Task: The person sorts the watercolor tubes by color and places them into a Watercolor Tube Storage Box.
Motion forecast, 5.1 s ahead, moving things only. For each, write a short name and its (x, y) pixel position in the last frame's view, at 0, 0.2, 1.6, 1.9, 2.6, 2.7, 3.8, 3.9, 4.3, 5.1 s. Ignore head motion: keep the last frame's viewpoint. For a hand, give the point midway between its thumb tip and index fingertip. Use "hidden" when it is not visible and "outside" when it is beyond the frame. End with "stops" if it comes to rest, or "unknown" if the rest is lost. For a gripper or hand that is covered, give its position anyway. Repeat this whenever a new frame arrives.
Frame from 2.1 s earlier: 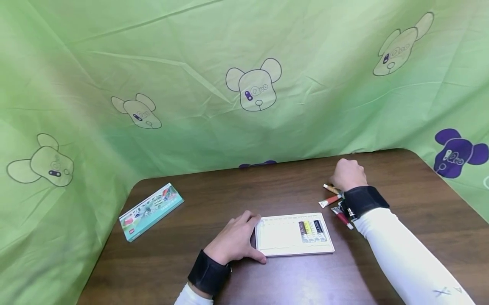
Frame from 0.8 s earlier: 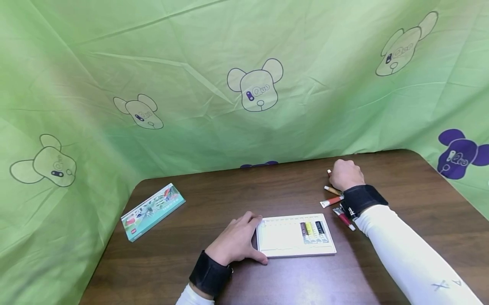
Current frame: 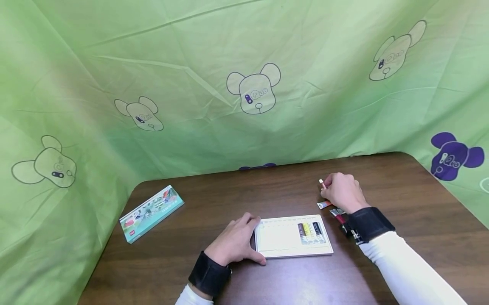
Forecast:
reddish-brown paint tube: (324, 186) (324, 190) (298, 227) (297, 228) stops
right hand: (332, 191) (331, 194) (305, 229) (303, 229) (303, 233) (305, 237) (304, 234) (303, 228) (327, 198) (334, 192)

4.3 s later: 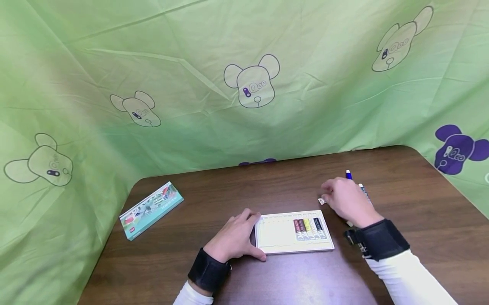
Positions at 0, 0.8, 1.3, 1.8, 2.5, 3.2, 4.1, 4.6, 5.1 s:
ochre paint tube: (332, 188) (330, 187) (330, 186) (327, 180) (321, 193) (311, 205) (293, 221) stops
right hand: (329, 193) (336, 187) (335, 187) (333, 181) (326, 192) (317, 205) (298, 223) stops

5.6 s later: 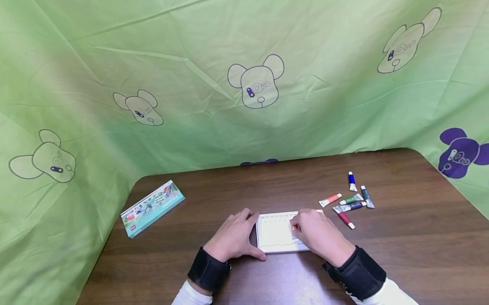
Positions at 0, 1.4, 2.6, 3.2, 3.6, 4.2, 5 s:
right hand: (304, 233) (303, 232) (343, 207) (353, 225) (356, 225) (349, 223) (347, 218)

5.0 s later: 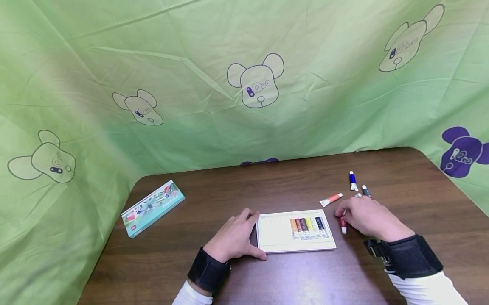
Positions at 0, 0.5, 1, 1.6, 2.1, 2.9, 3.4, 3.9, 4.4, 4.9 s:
crimson paint tube: (343, 223) (337, 220) (336, 216) (335, 214) (325, 210) (289, 221) (289, 224) stops
right hand: (348, 218) (349, 224) (345, 220) (347, 218) (331, 214) (295, 227) (296, 230) stops

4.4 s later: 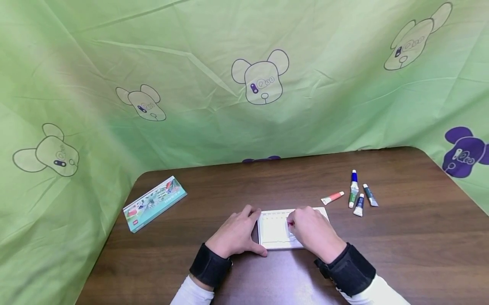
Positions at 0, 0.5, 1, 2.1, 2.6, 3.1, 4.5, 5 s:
orange paint tube: (333, 197) (333, 197) (333, 197) (328, 201) (337, 208) (334, 206) (338, 206) (337, 202)
right hand: (297, 229) (297, 230) (302, 215) (335, 204) (340, 202) stops

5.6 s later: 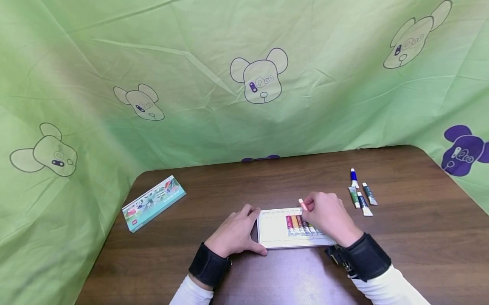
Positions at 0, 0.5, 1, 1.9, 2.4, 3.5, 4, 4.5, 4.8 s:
orange paint tube: (304, 207) (286, 218) (284, 220) stops
right hand: (310, 210) (292, 219) (290, 221) (292, 229) (291, 230) (297, 225) (326, 200) (369, 188) (377, 191)

